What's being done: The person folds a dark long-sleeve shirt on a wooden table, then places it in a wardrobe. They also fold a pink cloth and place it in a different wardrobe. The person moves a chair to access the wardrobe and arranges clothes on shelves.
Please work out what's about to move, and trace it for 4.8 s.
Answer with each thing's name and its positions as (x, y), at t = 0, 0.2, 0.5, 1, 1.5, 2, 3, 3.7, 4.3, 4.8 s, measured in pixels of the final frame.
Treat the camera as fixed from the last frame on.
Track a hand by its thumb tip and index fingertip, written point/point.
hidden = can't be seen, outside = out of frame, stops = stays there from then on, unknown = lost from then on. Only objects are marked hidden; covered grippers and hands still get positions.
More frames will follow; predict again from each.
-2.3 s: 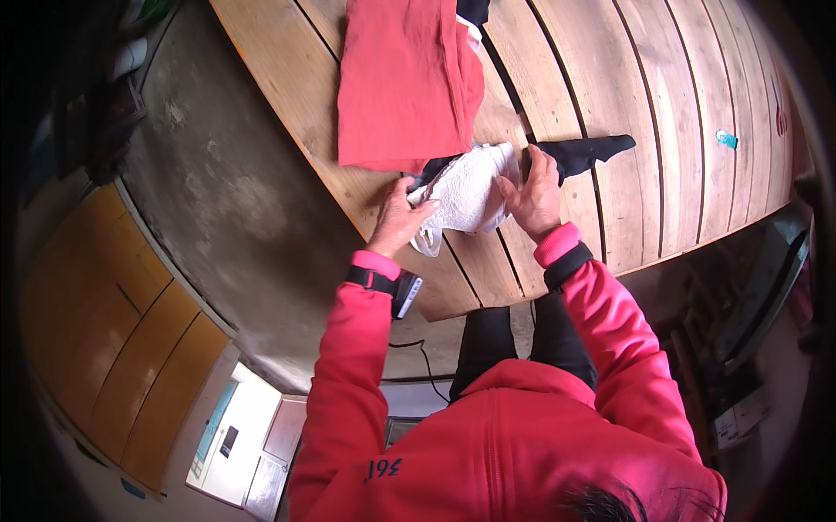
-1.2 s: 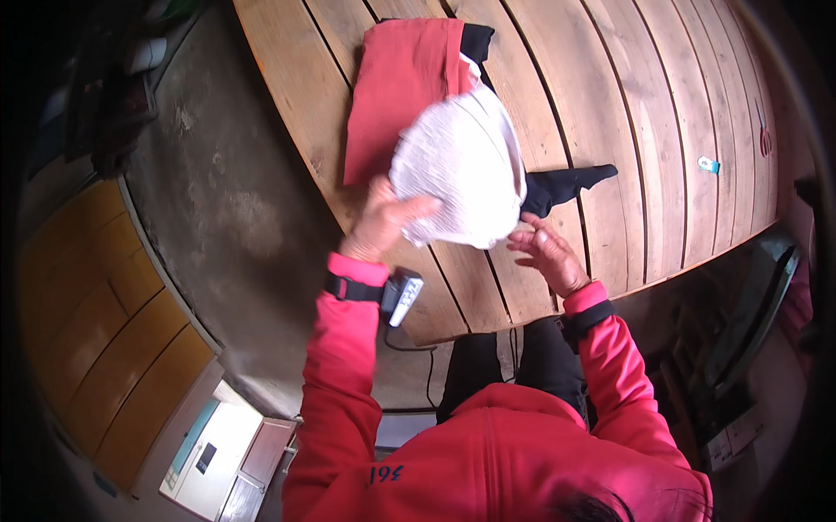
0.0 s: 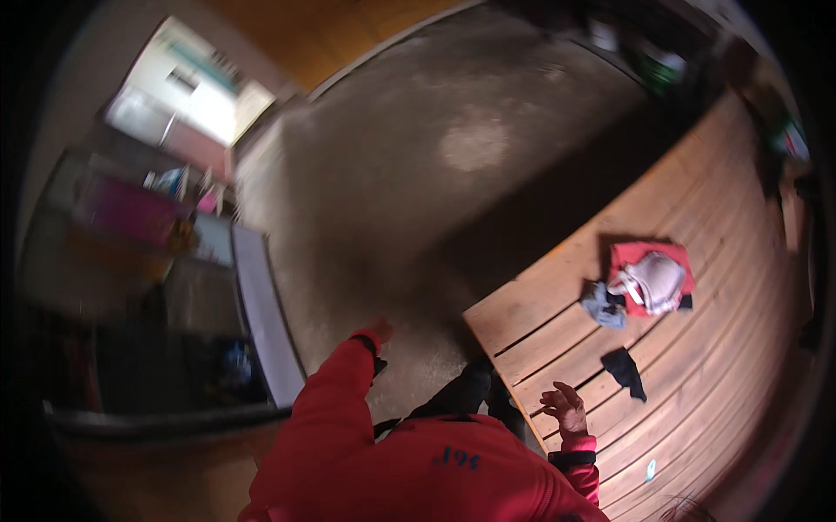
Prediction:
yellow wardrobe door, left-hinged: (294, 39) (294, 39) (294, 39) (294, 39) (294, 39) (294, 39) (294, 39) (294, 39) (294, 39) (251, 1)
left hand: (391, 334)/(388, 334) (368, 400)/(366, 397) (369, 414)/(368, 414) (346, 416)/(350, 421) (332, 291)/(335, 295) (333, 229)/(335, 234) (341, 156)/(342, 153) (294, 19)/(296, 22) outside outside
right hand: (557, 394)/(554, 383) (531, 384)/(527, 377) (483, 361)/(484, 356) (396, 331)/(402, 329) (430, 226)/(431, 227) (451, 147)/(450, 152) (391, 45)/(392, 48) (390, 18)/(390, 20) (390, 12)/(390, 15) (370, 5)/(371, 8)

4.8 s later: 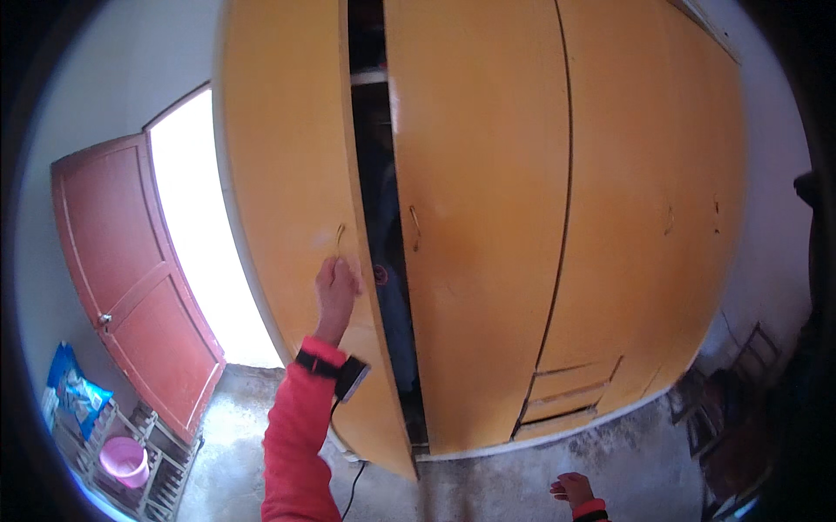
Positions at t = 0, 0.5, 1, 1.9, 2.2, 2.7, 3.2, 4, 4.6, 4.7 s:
yellow wardrobe door, left-hinged: (290, 235) (218, 266) (197, 269) (188, 251) stops
yellow wardrobe door, right-hinged: (483, 235) (483, 235) (449, 205) (590, 242) (630, 245) (652, 248) (607, 245) (607, 233) (637, 225) (640, 231)
dark long-sleeve shirt: hidden hidden hidden (454, 46) (454, 46) (454, 46) (454, 46) (454, 46) (435, 38) (436, 37)
left hand: (341, 260)/(348, 270) (172, 326)/(177, 338) (143, 324)/(148, 328) (167, 368)/(150, 371) (189, 454)/(182, 458) (231, 479)/(234, 487) (286, 388)/(287, 395) (438, 90)/(435, 83) (483, 48)/(490, 38) (484, 45)/(485, 38)
right hand: (562, 476)/(558, 478) (505, 331)/(502, 330) (428, 223)/(428, 228) (616, 281)/(607, 294) (633, 282)/(626, 292) (663, 275)/(660, 290) (649, 285)/(639, 291) (647, 308)/(631, 308) (646, 355)/(648, 326) (644, 363)/(646, 335)

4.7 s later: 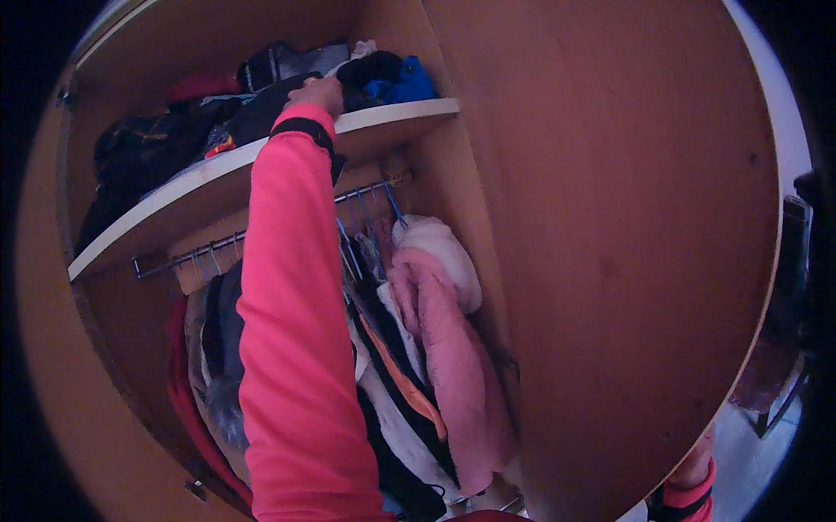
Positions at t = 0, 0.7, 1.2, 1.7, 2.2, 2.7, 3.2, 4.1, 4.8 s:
yellow wardrobe door, left-hinged: (68, 372) (68, 372) (68, 372) (68, 372) hidden (197, 454) (308, 476) outside outside
yellow wardrobe door, right-hinged: (627, 274) (608, 258) (597, 211) (602, 357) (606, 262) (564, 284) (505, 313) (525, 346) (537, 478)
dark long-sleeve shirt: (268, 108) (270, 83) (253, 215) outside hidden outside outside hidden hidden
left hand: (330, 101)/(330, 91) (204, 106)/(198, 103) (148, 159)/(149, 154) outside unknown
right hand: (697, 417)/(678, 383) (707, 390)/(683, 358) (709, 274)/(682, 271) (703, 283)/(680, 281) (703, 294)/(686, 300) (627, 347)/(619, 366) (431, 365)/(412, 364) (487, 486)/(492, 461) (406, 420)/(398, 401)

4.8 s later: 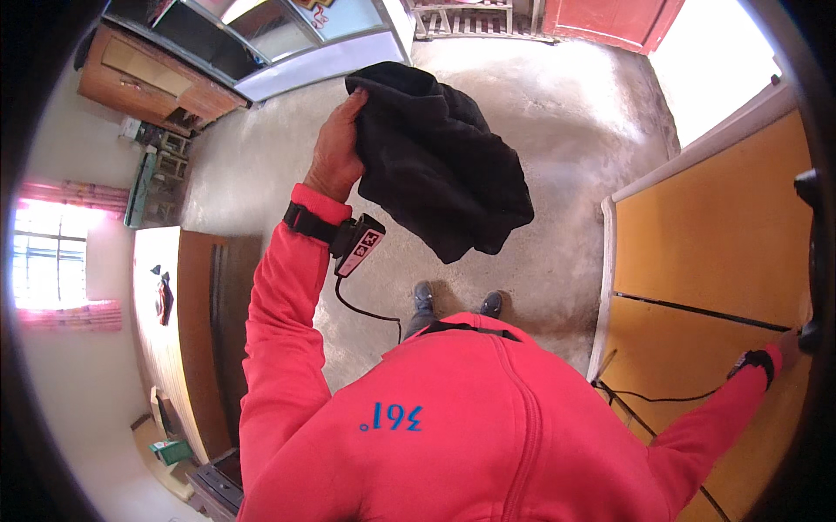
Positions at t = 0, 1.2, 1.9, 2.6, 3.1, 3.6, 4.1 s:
dark long-sleeve shirt: (438, 159) (263, 129) (166, 143) (157, 126) (126, 189) (120, 235) (124, 233)
left hand: (360, 90)/(389, 88) (192, 130)/(194, 129) (133, 199)/(134, 199) (151, 172)/(151, 175) (121, 204)/(126, 202) (109, 242)/(115, 245) (101, 246)/(108, 255)
right hand: (787, 305)/(793, 307) (270, 68)/(263, 71) (156, 98)/(159, 95) (145, 98)/(145, 102) (131, 175)/(127, 180) (134, 203)/(137, 208) (134, 234)/(140, 238)

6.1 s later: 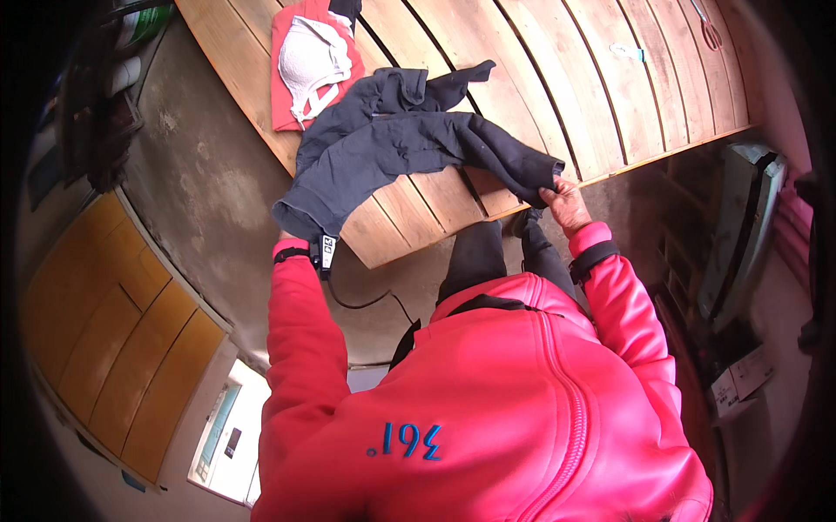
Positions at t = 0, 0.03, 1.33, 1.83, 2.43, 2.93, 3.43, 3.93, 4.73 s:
dark long-sleeve shirt: (385, 144) (386, 143) (423, 190) (472, 269) (347, 359) (347, 290) (316, 141) outside hidden
left hand: (274, 193)/(303, 189) (274, 195)/(303, 191) (249, 262)/(245, 252) (142, 466)/(135, 443) (148, 483)/(144, 467) (131, 471)/(128, 461) (103, 475)/(99, 469) unknown
right hand: (537, 190)/(528, 175) (540, 189)/(531, 175) (616, 211)/(603, 187) (729, 88)/(696, 60) outside unknown

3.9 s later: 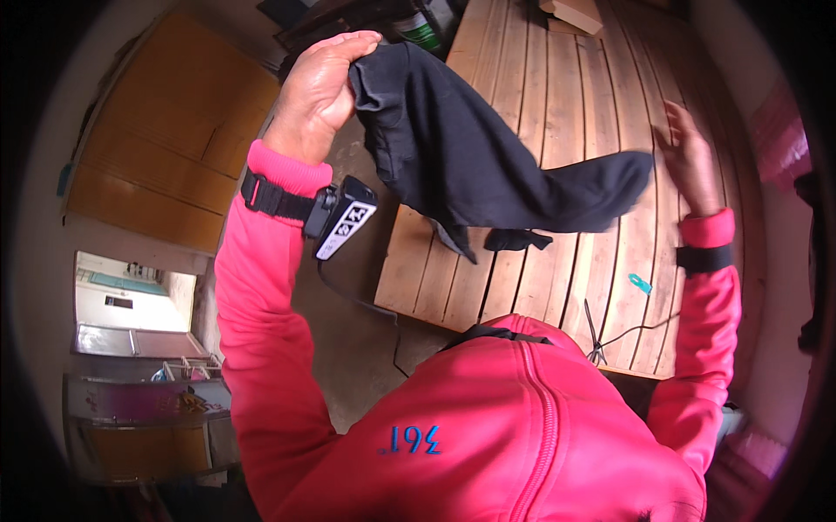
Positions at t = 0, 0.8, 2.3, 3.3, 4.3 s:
dark long-sleeve shirt: (470, 163) (544, 141) (412, 149) (363, 186) (431, 173)
left hand: (364, 39)/(374, 33) (484, 131)/(471, 96) (272, 59)/(282, 65) (198, 195)/(194, 197) (279, 141)/(264, 146)
right hand: (657, 128)/(665, 98) (509, 15)/(486, 27) (515, 73)/(515, 31) outside outside

